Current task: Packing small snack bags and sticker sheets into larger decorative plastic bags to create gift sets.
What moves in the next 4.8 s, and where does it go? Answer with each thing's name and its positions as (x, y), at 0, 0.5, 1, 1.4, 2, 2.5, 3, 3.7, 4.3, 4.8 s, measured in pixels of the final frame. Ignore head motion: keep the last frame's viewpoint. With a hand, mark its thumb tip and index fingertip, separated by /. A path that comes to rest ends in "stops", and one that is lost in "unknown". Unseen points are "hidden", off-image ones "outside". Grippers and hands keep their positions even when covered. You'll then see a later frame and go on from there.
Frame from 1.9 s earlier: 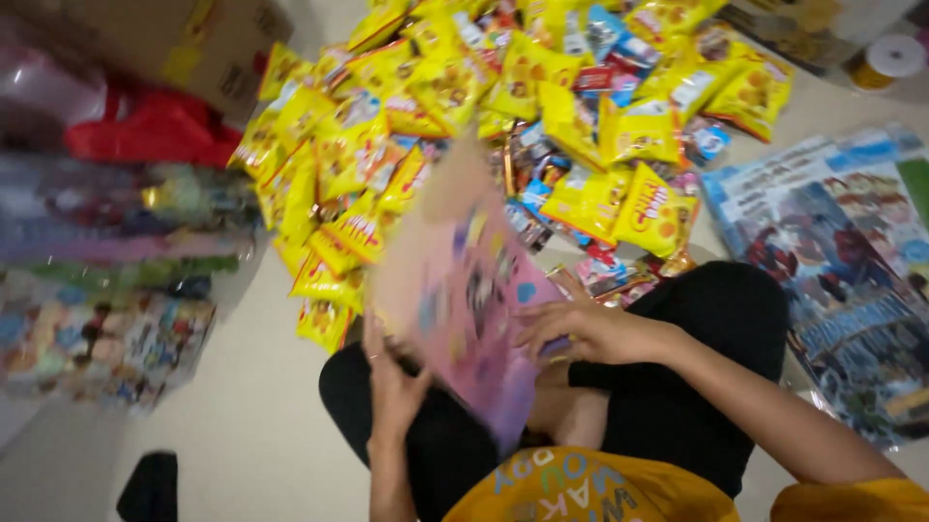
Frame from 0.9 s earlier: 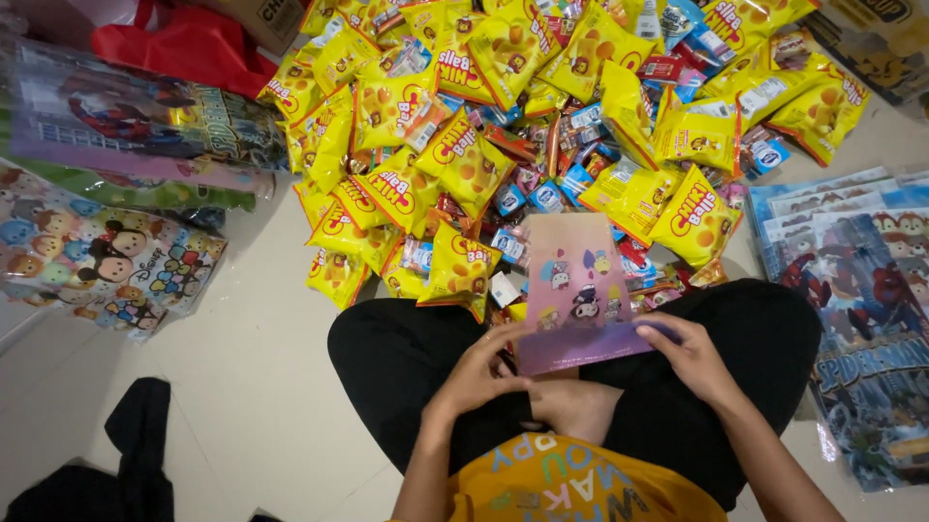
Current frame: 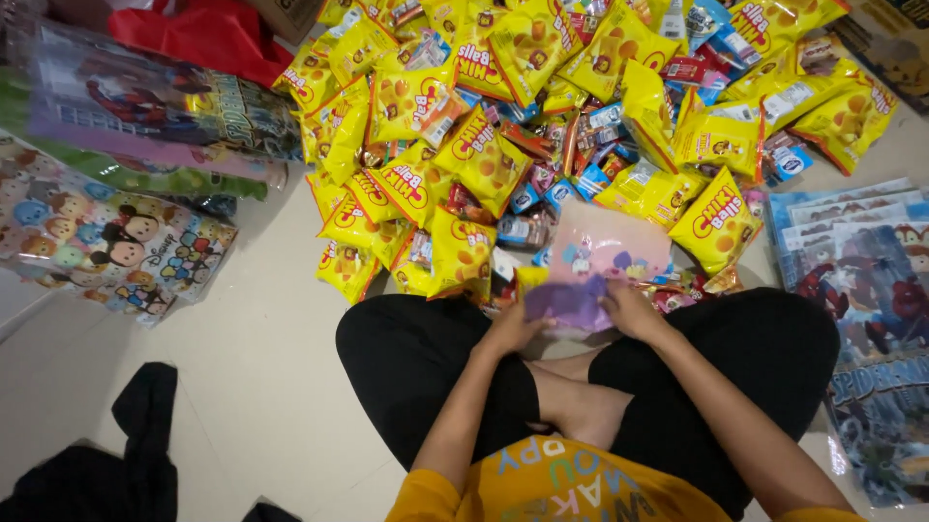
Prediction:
pink and purple cartoon gift bag: (598, 273) (582, 257) (557, 278) (570, 290) (575, 295) (569, 293) (566, 281) (575, 268) (569, 262) (566, 265)
small blue and white milk carton: hidden hidden hidden hidden hidden hidden hidden (673, 245) (573, 309) (567, 326)
left hand: (556, 324)/(546, 308) (525, 335)/(548, 308) (509, 355)/(520, 340) (540, 377)/(539, 360) (549, 377)/(539, 326) (524, 372)/(541, 364) (496, 367)/(524, 336) (542, 341)/(570, 297) (557, 339)/(565, 289) (530, 332)/(562, 295)
right hand: (597, 301)/(601, 302) (610, 306)/(606, 302) (613, 343)/(606, 331) (630, 371)/(625, 351) (622, 367)/(626, 340) (605, 378)/(604, 343) (635, 283)/(635, 244) (656, 259)/(685, 235) (589, 330)/(580, 289) (588, 330)/(574, 315)

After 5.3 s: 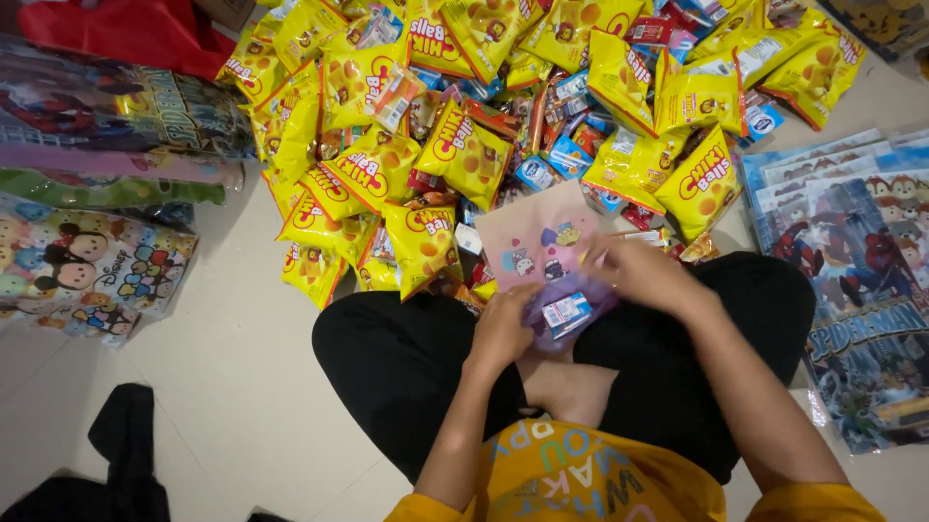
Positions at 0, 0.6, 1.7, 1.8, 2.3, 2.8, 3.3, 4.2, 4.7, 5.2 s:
orange-brown snack stick: (640, 236) (622, 228) (568, 333) (575, 328) stops
dark red snack packet: hidden hidden hidden hidden hidden (630, 244) (634, 239) (570, 309) stops
right hand: (591, 271)/(586, 258) (622, 244)/(633, 230) (579, 308)/(577, 304) (602, 267)/(595, 262) (662, 255)/(658, 254) (654, 254)/(652, 238) (656, 253)/(651, 234) (590, 304)/(581, 310) (605, 268)/(609, 254) (687, 263)/(709, 238)

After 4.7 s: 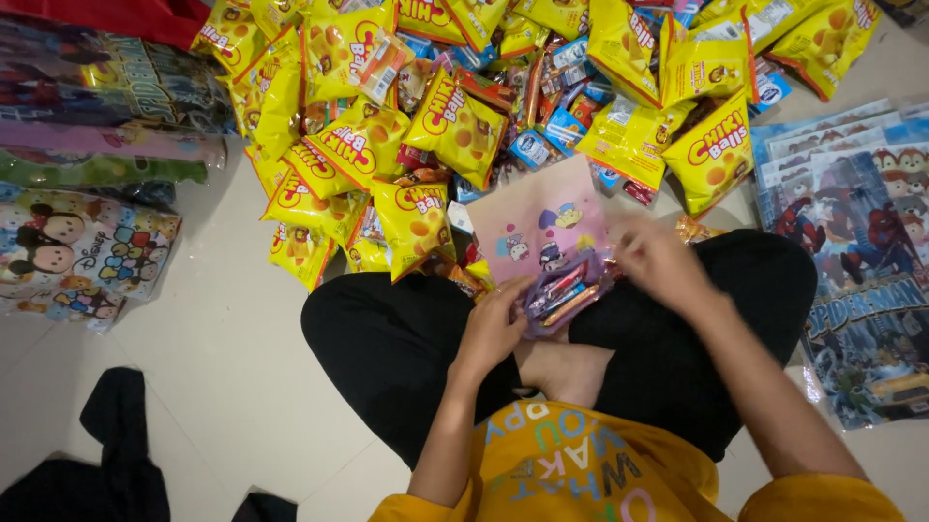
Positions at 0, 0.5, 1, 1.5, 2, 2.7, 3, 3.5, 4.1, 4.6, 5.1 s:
pink and purple cartoon gift bag: (543, 242) (545, 241) (542, 241) (541, 241) (529, 246) (515, 251) stops
orange-brown snack stick: (570, 304) (570, 304) (569, 301) hidden hidden (543, 313) (539, 314) (540, 311) (539, 312) hidden hidden
small orange snack packet: (694, 229) (681, 229) (636, 194) (563, 296) (534, 310) (523, 306) stops
small pink candy packet: hidden hidden hidden hidden hidden hidden hidden (619, 211) (548, 265) (529, 317) (530, 316)
left hand: (522, 318)/(536, 278) (519, 318)/(537, 276) (521, 316)/(535, 276) (521, 316)/(537, 275) (498, 323)/(515, 278) (486, 319)/(496, 281) (482, 313)/(491, 281) stops
right hand: (603, 245)/(607, 230) (686, 239)/(709, 212) (638, 215)/(649, 202) (577, 301)/(571, 284) (542, 308)/(535, 302) (609, 220)/(599, 207) (605, 230)/(594, 210) (623, 206)/(629, 203) (558, 261)/(551, 256) (568, 235)/(561, 229) (583, 199)/(561, 174)

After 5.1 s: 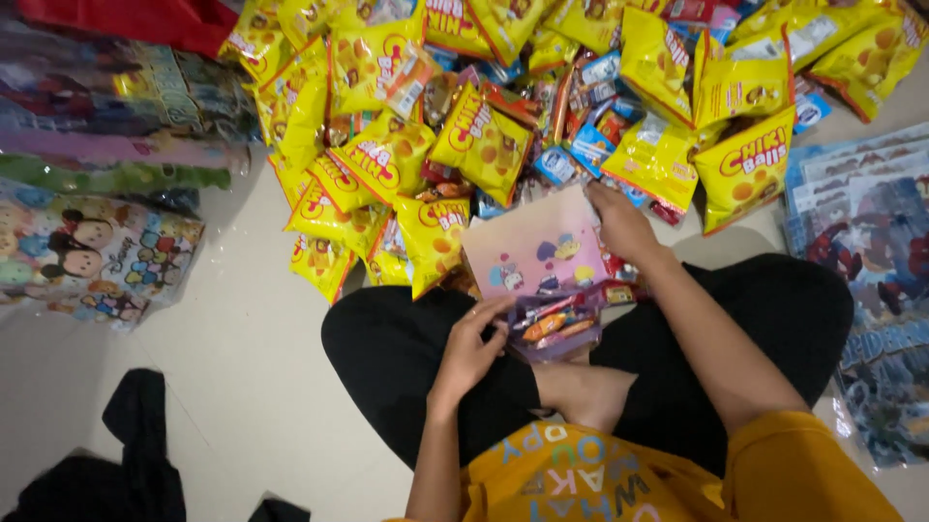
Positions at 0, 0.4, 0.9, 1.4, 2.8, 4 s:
small orange snack packet: (544, 326) (544, 326) (542, 326) (529, 338) (545, 325) hidden
small brown snack packet: hidden (608, 194) (636, 243) (537, 325) hidden hidden
yellow Chiki Balls bag: (746, 170) (746, 170) (746, 170) (746, 170) (745, 193) (573, 302)
right hand: (608, 217)/(586, 191) (608, 205)/(603, 194) (626, 251)/(635, 241) (545, 332)/(540, 323) (734, 227)/(755, 200) (598, 323)/(599, 298)

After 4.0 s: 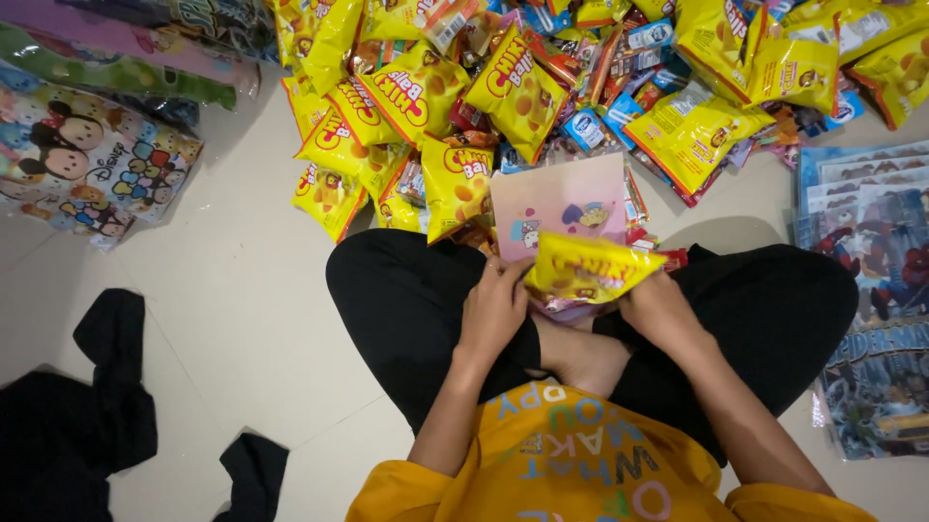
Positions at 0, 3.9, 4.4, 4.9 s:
Spider-Man gift bag: (881, 319) (881, 319) (886, 339) (908, 227)
left hand: (519, 288)/(532, 265) (379, 221)/(374, 209) unknown
right hand: (607, 294)/(611, 271) (811, 291)/(844, 281) (830, 293)/(831, 290) (914, 248)/(906, 242)

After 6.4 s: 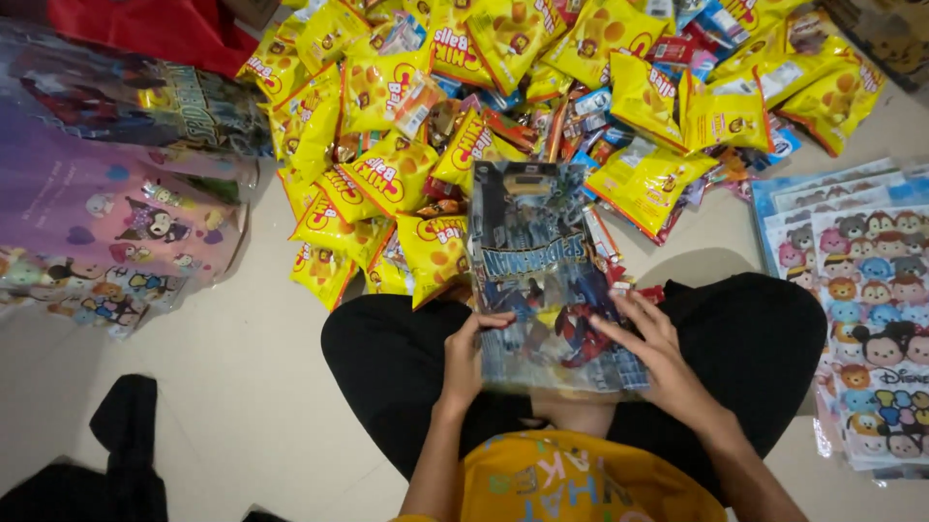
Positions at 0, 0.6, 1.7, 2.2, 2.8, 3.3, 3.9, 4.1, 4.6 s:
Spider-Man gift bag: (544, 276) (561, 278) (551, 280) (559, 272) (558, 266) (546, 270) (551, 268) (538, 263) (539, 251)
small blue and white milk carton: hidden hidden hidden hidden (647, 183) (563, 332) (553, 337) (557, 331) (565, 322)
yellow snack bag with barcode: (647, 181) (647, 181) (647, 181) (647, 181) (689, 131) (660, 171) stops
left hand: (499, 334)/(505, 327) (505, 343)/(508, 343) (533, 356)/(531, 362) (507, 355)/(523, 350) (501, 353)/(522, 332) (518, 355)/(533, 338) (511, 347)/(535, 319) (513, 348)/(530, 319) (516, 336)/(531, 309)
right hand: (609, 374)/(591, 320) (624, 342)/(622, 336) (585, 364)/(583, 332) (614, 237)/(608, 228) (661, 197)/(649, 169) (566, 371)/(558, 320) (573, 344)/(558, 330) (586, 323)/(579, 323) (596, 234)/(600, 241)

